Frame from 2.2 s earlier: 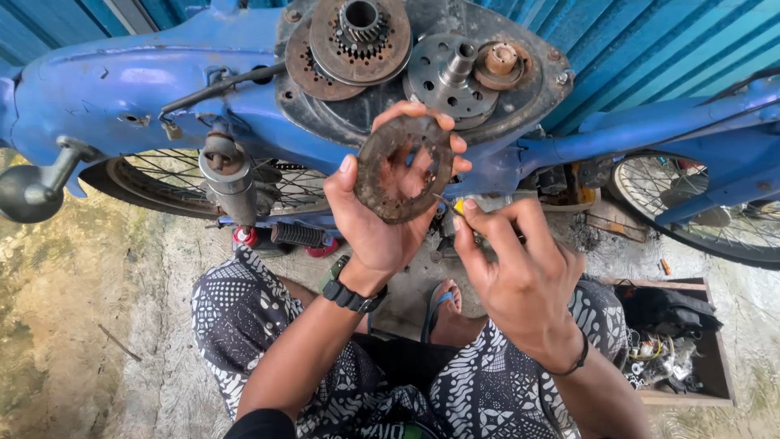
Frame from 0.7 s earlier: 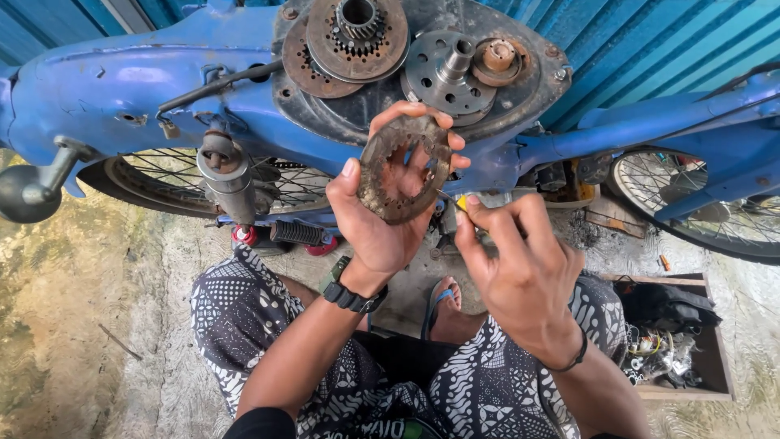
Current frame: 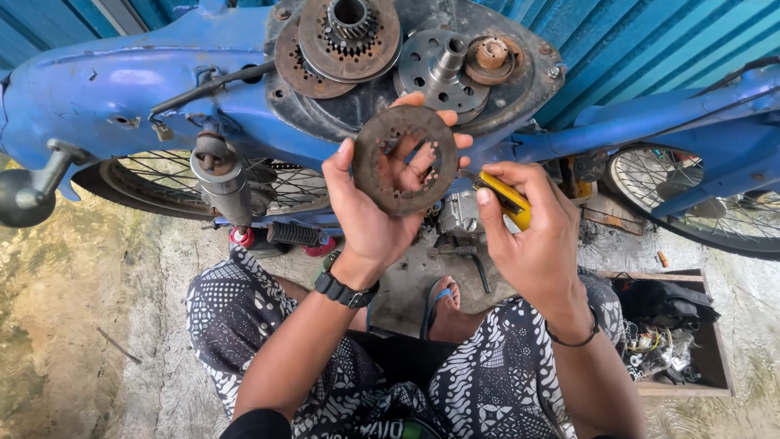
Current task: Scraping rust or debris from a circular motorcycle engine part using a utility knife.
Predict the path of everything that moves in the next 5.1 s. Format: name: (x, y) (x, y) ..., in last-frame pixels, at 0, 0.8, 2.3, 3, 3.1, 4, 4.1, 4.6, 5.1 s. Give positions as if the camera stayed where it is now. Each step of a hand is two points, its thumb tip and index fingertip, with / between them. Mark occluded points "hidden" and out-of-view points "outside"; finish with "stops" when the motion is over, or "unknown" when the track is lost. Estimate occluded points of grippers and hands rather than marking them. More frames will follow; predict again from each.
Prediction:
rusty clutch plate ring: (405, 160) (419, 171) (416, 173) (413, 174) (416, 175) (411, 176) (413, 177) (434, 183) (466, 205)
yellow utility knife: (506, 199) (482, 208) (480, 214) (472, 230) (479, 219) (468, 234) (473, 227) (512, 211) (521, 208)
left hand: (350, 139)/(423, 102) (379, 151)/(446, 124) (375, 154)/(438, 124) (372, 160)/(429, 127) (373, 162)/(429, 128) (367, 166)/(420, 131) (368, 167)/(422, 130) (393, 164)/(458, 134) (439, 159)/(489, 151)
right hand: (484, 189)/(489, 171) (455, 197)/(475, 202) (447, 199)/(469, 204) (437, 217)/(460, 215) (443, 209)/(462, 210) (432, 221)/(453, 218) (440, 214)/(464, 214) (485, 197)/(496, 188) (479, 195)/(492, 187)

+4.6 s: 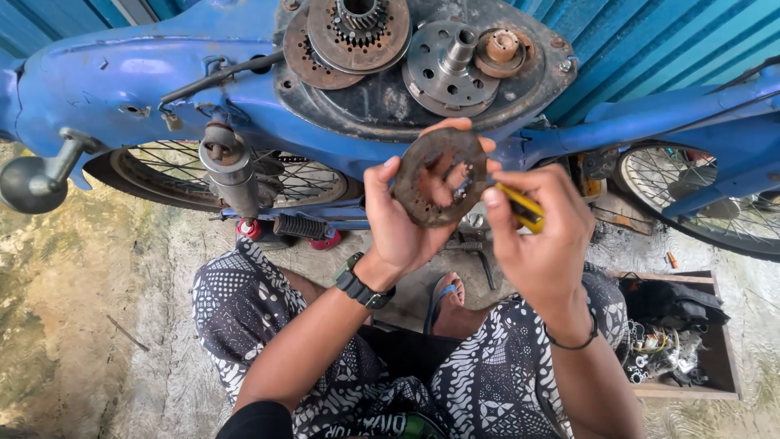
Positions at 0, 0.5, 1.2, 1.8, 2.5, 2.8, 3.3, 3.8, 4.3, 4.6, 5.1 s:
rusty clutch plate ring: (440, 177) (472, 200) (484, 177) (454, 184) (457, 196) (456, 196) stops
yellow utility knife: (518, 206) (528, 204) (534, 205) (518, 193) (502, 190) (489, 197) (483, 198) (489, 196) (500, 192) stops
left hand: (399, 158)/(465, 128) (446, 153)/(496, 146) (452, 178)/(480, 150) (414, 169)/(474, 133) (431, 185)/(478, 151) (425, 189)/(478, 145) stops
right hand: (491, 192)/(502, 183) (485, 190)/(499, 183) (497, 189)/(498, 194) (497, 177)/(512, 162) (475, 167)/(490, 176) (456, 178)/(477, 186) (449, 183)/(471, 191) (458, 177)/(476, 187) (466, 173)/(484, 181) stops

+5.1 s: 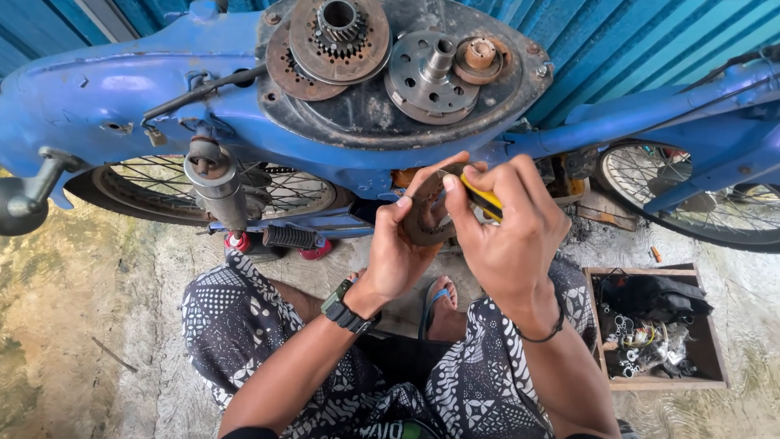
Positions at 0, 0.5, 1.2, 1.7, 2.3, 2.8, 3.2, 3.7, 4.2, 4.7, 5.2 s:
yellow utility knife: (481, 198) (471, 205) (460, 211) (466, 209) (465, 208) (456, 212) (474, 205) (463, 211) stops
right hand: (452, 177)/(469, 185) (440, 186)/(458, 192) (428, 198)/(448, 202) (436, 194)/(455, 201) (440, 193)/(455, 202) (428, 201)/(447, 210) (447, 188)/(461, 197) (436, 198)/(453, 205) (432, 198)/(452, 205) (441, 197)/(455, 205) (439, 195)/(454, 202)

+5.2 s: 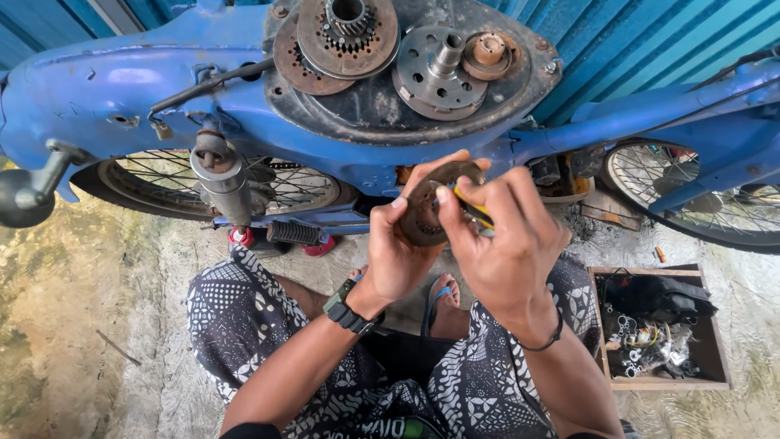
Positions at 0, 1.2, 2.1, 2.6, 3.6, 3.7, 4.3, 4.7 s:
yellow utility knife: (474, 206) (468, 211) (478, 208) (482, 205) (463, 212) (457, 211) (453, 218) (506, 219)
left hand: (402, 201)/(459, 150) (406, 202)/(466, 155) (413, 203)/(467, 157) (413, 202)/(469, 158) (404, 198)/(469, 154) (405, 196)/(471, 153) (387, 178)/(472, 164) (410, 173)/(445, 153)
right hand: (447, 192)/(462, 199) (438, 200)/(453, 204) (450, 191)/(463, 196) (452, 185)/(469, 193) (437, 198)/(452, 201) (436, 200)/(447, 206) (437, 204)/(449, 208) (484, 199)/(490, 201)

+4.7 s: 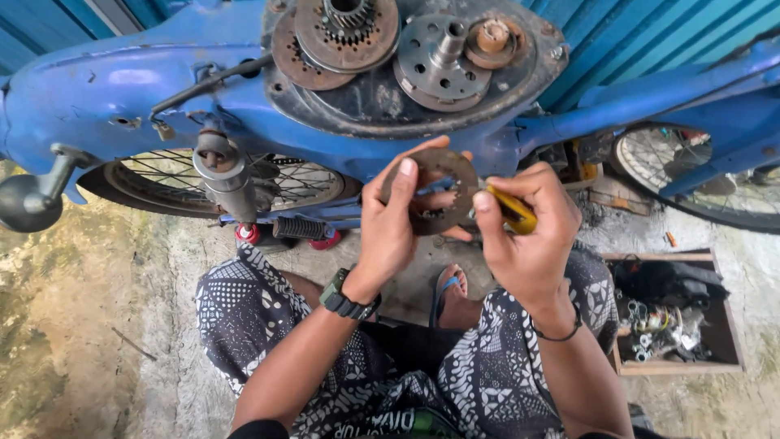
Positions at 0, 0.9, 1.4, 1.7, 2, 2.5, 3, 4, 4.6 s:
rusty clutch plate ring: (429, 191) (457, 230) (430, 246) (433, 252) (446, 248) (472, 256) (467, 263) (480, 203) (488, 139)
yellow utility knife: (509, 207) (525, 238) (529, 251) (512, 271) (518, 280) (522, 275) (503, 284) (524, 219) (508, 158)
left hand: (411, 163)/(446, 142) (398, 217)/(460, 202) (384, 246)/(436, 196) (390, 259)/(430, 205) (397, 245)/(447, 198) (429, 247)/(481, 206) (426, 253)/(471, 219) (438, 188)/(502, 148) (449, 117)/(514, 88)
right hand: (487, 188)/(493, 190) (490, 226)/(497, 237) (527, 244)/(519, 197) (504, 266)/(508, 222) (501, 284)/(517, 259) (509, 274)/(518, 242) (492, 286)/(491, 253) (525, 229)/(523, 185) (507, 172)/(508, 131)

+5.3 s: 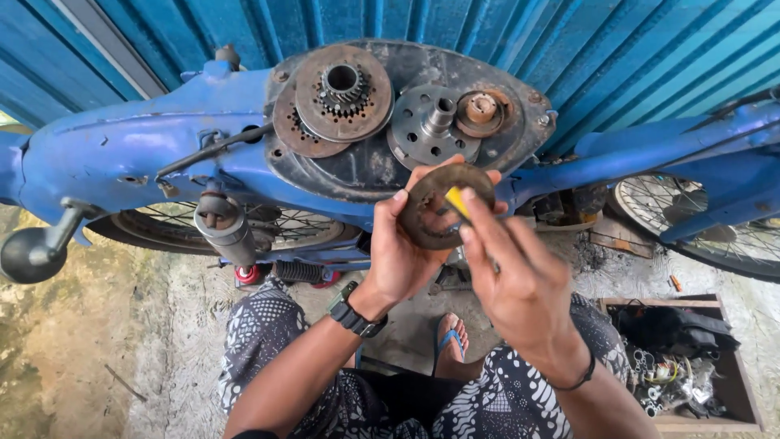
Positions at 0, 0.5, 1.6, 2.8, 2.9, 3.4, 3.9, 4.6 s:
rusty clutch plate ring: (446, 206) (440, 201) (431, 208) (426, 212) stops
yellow utility knife: (468, 213) (469, 211) (447, 226) (453, 217) (433, 230) (442, 224) (440, 228) (450, 213)
left hand: (406, 191)/(460, 165) (402, 186)/(457, 166) (394, 197)/(446, 179) (389, 200)/(439, 182) stops
right hand: (466, 231)/(465, 196) (464, 227)/(470, 195) (445, 245)/(446, 212) (449, 240)/(454, 206) (435, 246)/(431, 215) (445, 240)/(441, 208) (439, 245)/(438, 214) (450, 235)/(453, 203)

